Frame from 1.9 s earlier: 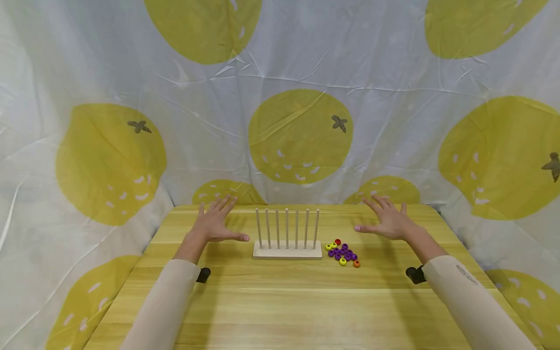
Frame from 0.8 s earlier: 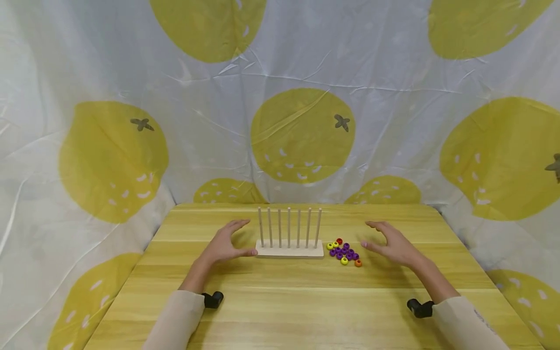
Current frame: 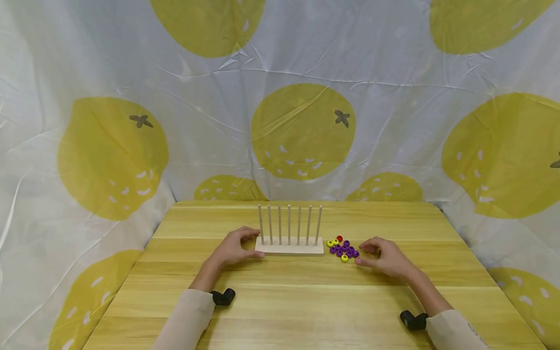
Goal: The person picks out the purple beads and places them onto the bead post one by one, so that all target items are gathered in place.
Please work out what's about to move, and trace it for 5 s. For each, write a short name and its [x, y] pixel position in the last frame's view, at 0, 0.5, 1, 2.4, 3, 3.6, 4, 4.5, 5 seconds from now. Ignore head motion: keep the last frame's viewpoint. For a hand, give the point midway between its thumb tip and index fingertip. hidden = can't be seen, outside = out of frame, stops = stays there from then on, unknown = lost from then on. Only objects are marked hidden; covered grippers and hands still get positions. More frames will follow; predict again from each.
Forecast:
purple bead: [356, 254] [356, 254] [356, 252] [358, 238] [347, 221] [322, 204] [309, 201] [289, 198] [268, 202]
right hand: [353, 256] [352, 258] [350, 256] [351, 242] [340, 225] [316, 208] [303, 205] [282, 202] [261, 204]

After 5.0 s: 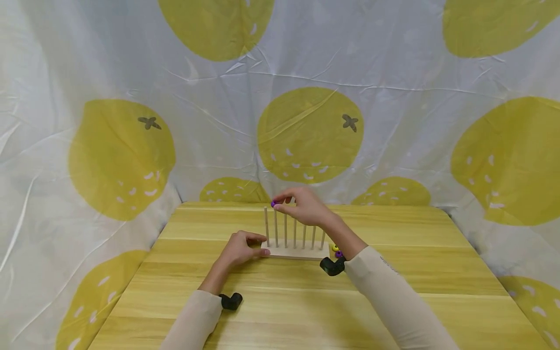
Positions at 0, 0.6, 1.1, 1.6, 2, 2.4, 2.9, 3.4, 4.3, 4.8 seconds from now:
purple bead: [273, 204] [264, 205] [265, 208] [267, 248] stops
right hand: [266, 207] [258, 209] [258, 212] [259, 210] [272, 207] [302, 205] [328, 214] [348, 232] [356, 253] [353, 258]

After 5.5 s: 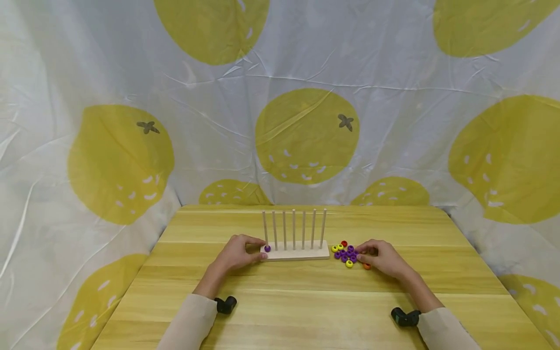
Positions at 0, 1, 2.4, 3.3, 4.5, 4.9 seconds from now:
purple bead: [356, 254] [336, 217] [274, 202] [263, 210] [269, 244] [269, 244]
right hand: [352, 255] [331, 220] [268, 205] [258, 213] [283, 202] [311, 203]

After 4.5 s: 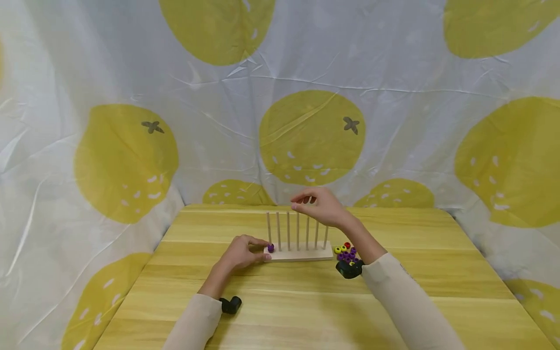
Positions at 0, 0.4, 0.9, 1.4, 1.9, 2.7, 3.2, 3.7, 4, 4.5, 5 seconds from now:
purple bead: [356, 262] [356, 262] [356, 262] [356, 262] [356, 262] [356, 261] [357, 256] [359, 241] [355, 224] [335, 208] [315, 205]
right hand: [285, 206] [314, 207] [346, 220] [357, 239] [355, 253] [352, 262] [354, 260] [355, 244] [351, 227] [331, 211] [310, 207]

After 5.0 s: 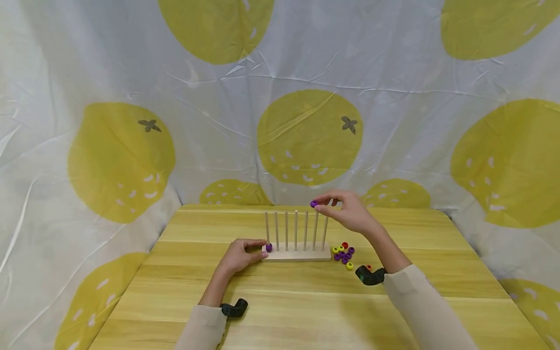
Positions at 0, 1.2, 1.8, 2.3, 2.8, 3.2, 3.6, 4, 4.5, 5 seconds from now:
purple bead: [313, 204] [271, 206] [268, 209] [270, 242] stops
right hand: [308, 207] [264, 209] [262, 213] [264, 212] [287, 208] [317, 207] [340, 218] [349, 237] [351, 247] [348, 251]

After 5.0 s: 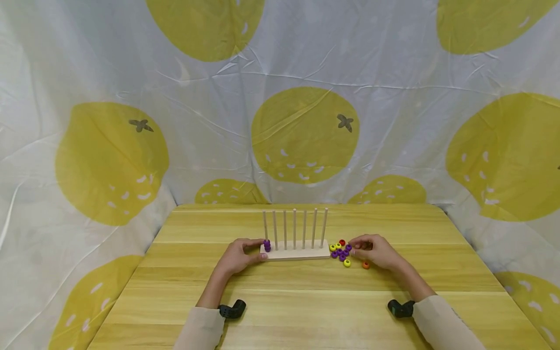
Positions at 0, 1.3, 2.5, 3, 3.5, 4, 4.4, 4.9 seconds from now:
purple bead: [349, 247] [348, 231] [309, 200] [287, 204] [270, 206] [266, 206] [264, 209] [267, 238]
right hand: [345, 249] [343, 234] [304, 204] [280, 207] [263, 209] [259, 209] stops

